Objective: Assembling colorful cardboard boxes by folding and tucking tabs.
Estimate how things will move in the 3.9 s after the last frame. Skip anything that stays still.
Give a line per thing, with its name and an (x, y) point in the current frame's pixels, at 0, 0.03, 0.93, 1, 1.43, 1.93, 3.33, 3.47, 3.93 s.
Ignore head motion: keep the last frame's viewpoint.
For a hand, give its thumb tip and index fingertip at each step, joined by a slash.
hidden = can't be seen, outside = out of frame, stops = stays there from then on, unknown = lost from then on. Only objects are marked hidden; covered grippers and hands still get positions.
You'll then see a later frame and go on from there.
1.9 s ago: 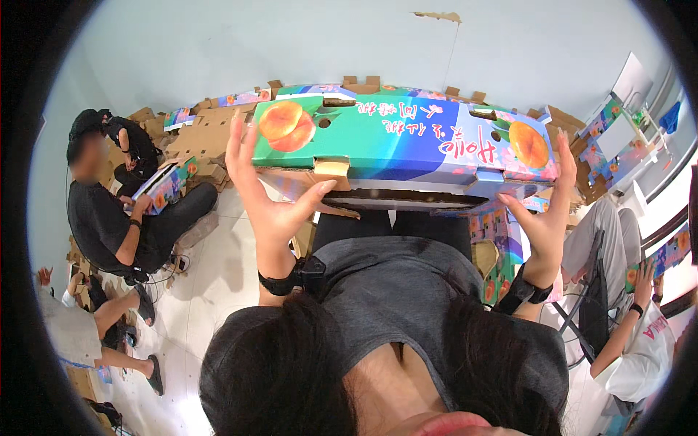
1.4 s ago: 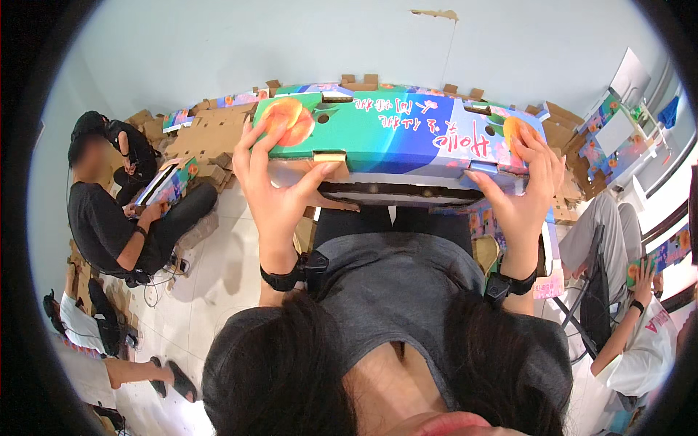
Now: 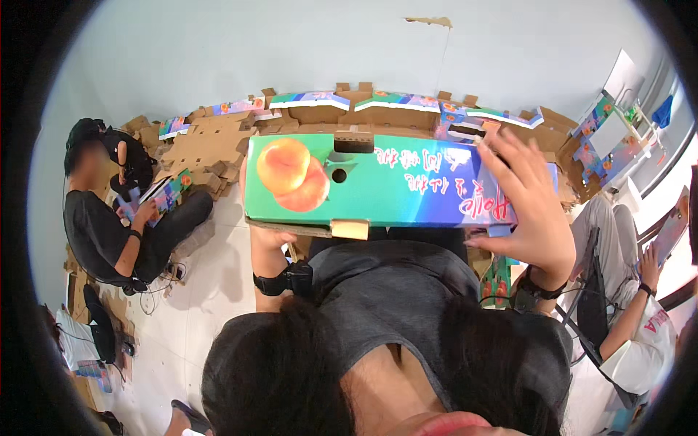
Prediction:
colorful peach-print cardboard box: (393, 185) (392, 188) (485, 85) (498, 85) (456, 113) (433, 130) (429, 172) (436, 175) (436, 177)
left hand: (292, 224)/(257, 156) (294, 227)/(259, 155) (287, 185)/(313, 157) (325, 202)/(346, 193) (384, 203)/(375, 175) (369, 197)/(337, 153) (354, 198)/(280, 127) (386, 207)/(369, 149) (391, 190)/(379, 138)
right hand: (484, 231)/(489, 145) (482, 237)/(481, 147) (509, 164)/(546, 137) (512, 165)/(535, 141) (490, 171)/(473, 148) (451, 183)/(452, 180) (508, 204)/(540, 156) stops

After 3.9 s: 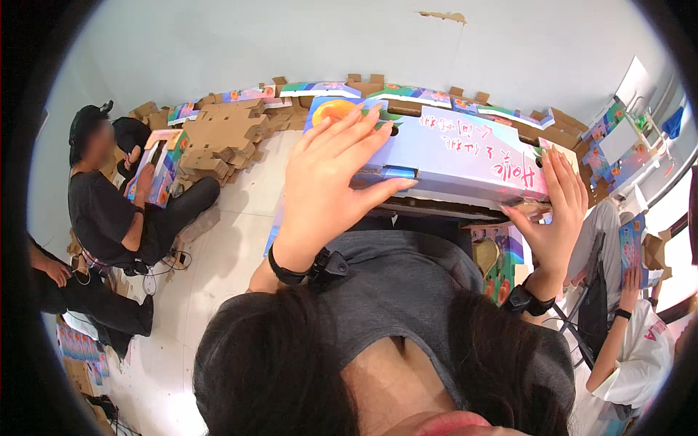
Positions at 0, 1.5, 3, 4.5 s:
colorful peach-print cardboard box: (442, 169) (409, 186) (418, 151) (424, 132)
left hand: (396, 179)/(386, 126) (382, 178)/(387, 125) (340, 137)/(325, 105) (354, 198)/(311, 157)
right hand: (512, 205)/(547, 155) (524, 196)/(545, 149) (447, 219)/(439, 180) (458, 191)/(458, 138)

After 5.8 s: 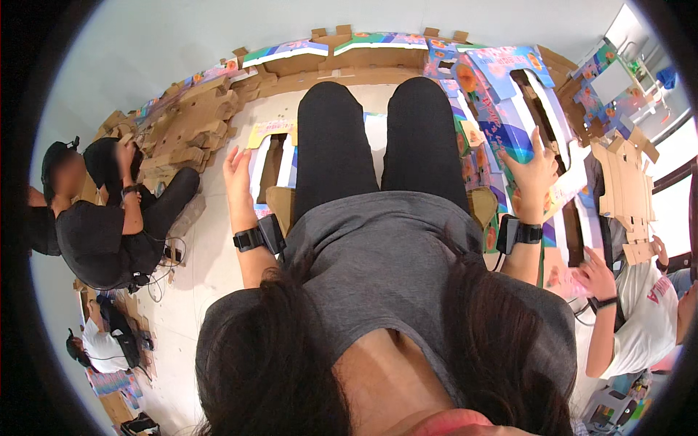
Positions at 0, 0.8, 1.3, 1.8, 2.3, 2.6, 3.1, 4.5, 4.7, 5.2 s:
colorful peach-print cardboard box: (529, 125) (525, 184) (536, 199) stops
colorful peach-print cardboard box: (273, 169) (273, 169) (273, 169) (273, 169) (266, 175) (245, 169) (157, 64) (379, 84) (378, 88) (375, 98)
left hand: (249, 151)/(237, 147) (245, 151)/(237, 147) (254, 173)/(248, 171) (284, 205)/(278, 194) (285, 205)/(278, 195) (271, 193)/(261, 194) (236, 166)/(210, 154) (353, 116)/(338, 116) (350, 118)/(344, 117) (363, 124)/(351, 138)
right hand: (503, 154)/(537, 128) (502, 197)/(531, 184) (501, 197)/(531, 190) (470, 161)/(475, 146) (424, 181)/(443, 128) (421, 182)/(439, 129) (444, 146)/(446, 101) (413, 123)/(425, 107) (413, 121)/(430, 115) (423, 145)/(428, 124)

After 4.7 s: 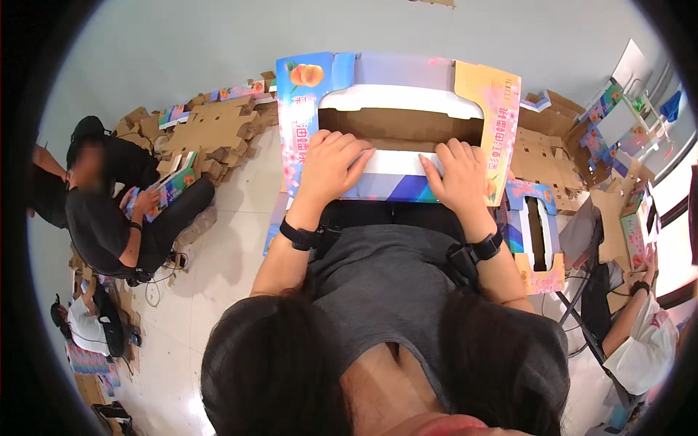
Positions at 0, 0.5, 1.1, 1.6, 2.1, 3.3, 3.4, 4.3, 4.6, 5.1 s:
colorful peach-print cardboard box: (398, 129) (395, 138) (393, 148) (398, 154) (395, 153) (397, 159) (397, 157) (403, 157) (407, 145) (404, 143)
left hand: (370, 153)/(364, 152) (381, 160)/(369, 172) (380, 174)/(373, 175) (348, 147)/(395, 146) (353, 160)/(382, 148) (332, 135)/(357, 129) (334, 135)/(364, 131) (335, 136)/(358, 123) (360, 175)/(384, 156) (377, 170)/(372, 171)
right hand: (426, 161)/(441, 157) (433, 183)/(438, 164) (484, 109)/(487, 95) (475, 103)/(486, 99) (477, 102)/(487, 100) (479, 119)/(488, 110) (481, 119)/(489, 110) (508, 128)/(507, 116) (503, 97)/(500, 95) (498, 89)/(493, 87)

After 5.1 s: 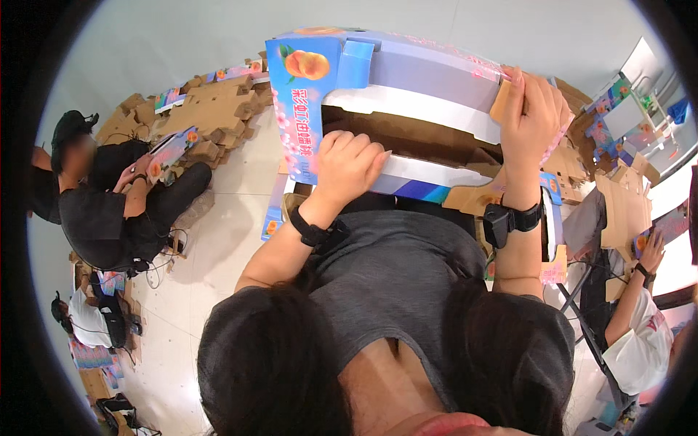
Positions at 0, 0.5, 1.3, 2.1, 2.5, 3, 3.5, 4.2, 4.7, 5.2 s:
colorful peach-print cardboard box: (414, 125) (414, 109) (411, 111) (413, 109) (417, 122) (415, 121) (414, 123) (403, 122) (402, 121) (404, 115)
left hand: (383, 153)/(377, 153) (385, 121)/(375, 129) (381, 120)/(371, 131) (375, 89)/(391, 93) (346, 61)/(354, 55) (348, 57)/(353, 50) (348, 56)/(360, 52) (339, 55)/(351, 53) (334, 58)/(346, 56) (318, 97)/(369, 94)
right hand: (516, 75)/(511, 73) (431, 154)/(447, 128) (435, 134)/(445, 143) (437, 137)/(450, 147) (435, 152)/(450, 165) (434, 155)/(450, 168) (430, 163)/(446, 157) (454, 194)/(444, 143) (447, 192)/(439, 148) (442, 192)/(440, 142)

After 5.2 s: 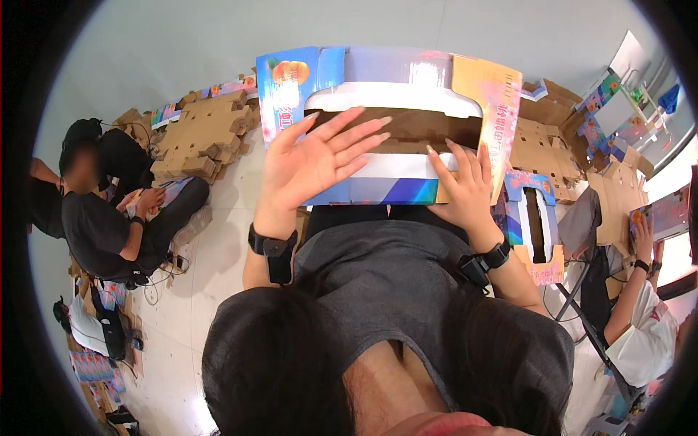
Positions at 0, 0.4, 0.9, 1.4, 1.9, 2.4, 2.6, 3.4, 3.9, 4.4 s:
colorful peach-print cardboard box: (393, 128) (421, 107) (510, 110) (547, 176) (546, 213) stops
left hand: (309, 114)/(357, 109) (196, 199)/(189, 180) (180, 179)/(176, 178) (179, 181)/(174, 177) (179, 183)/(175, 180) (201, 354)/(217, 345) (200, 361)/(214, 353) (128, 350)/(144, 361) (191, 227)/(209, 223) (260, 189)/(280, 199)
right hand: (434, 201)/(429, 152) (450, 199)/(469, 160) (502, 184)/(539, 154) (529, 208)/(559, 191) (521, 234)/(551, 223) (578, 318)/(565, 303) (590, 353)/(587, 343) (617, 365)/(607, 353) (613, 304)/(593, 300) (518, 232)/(492, 244)

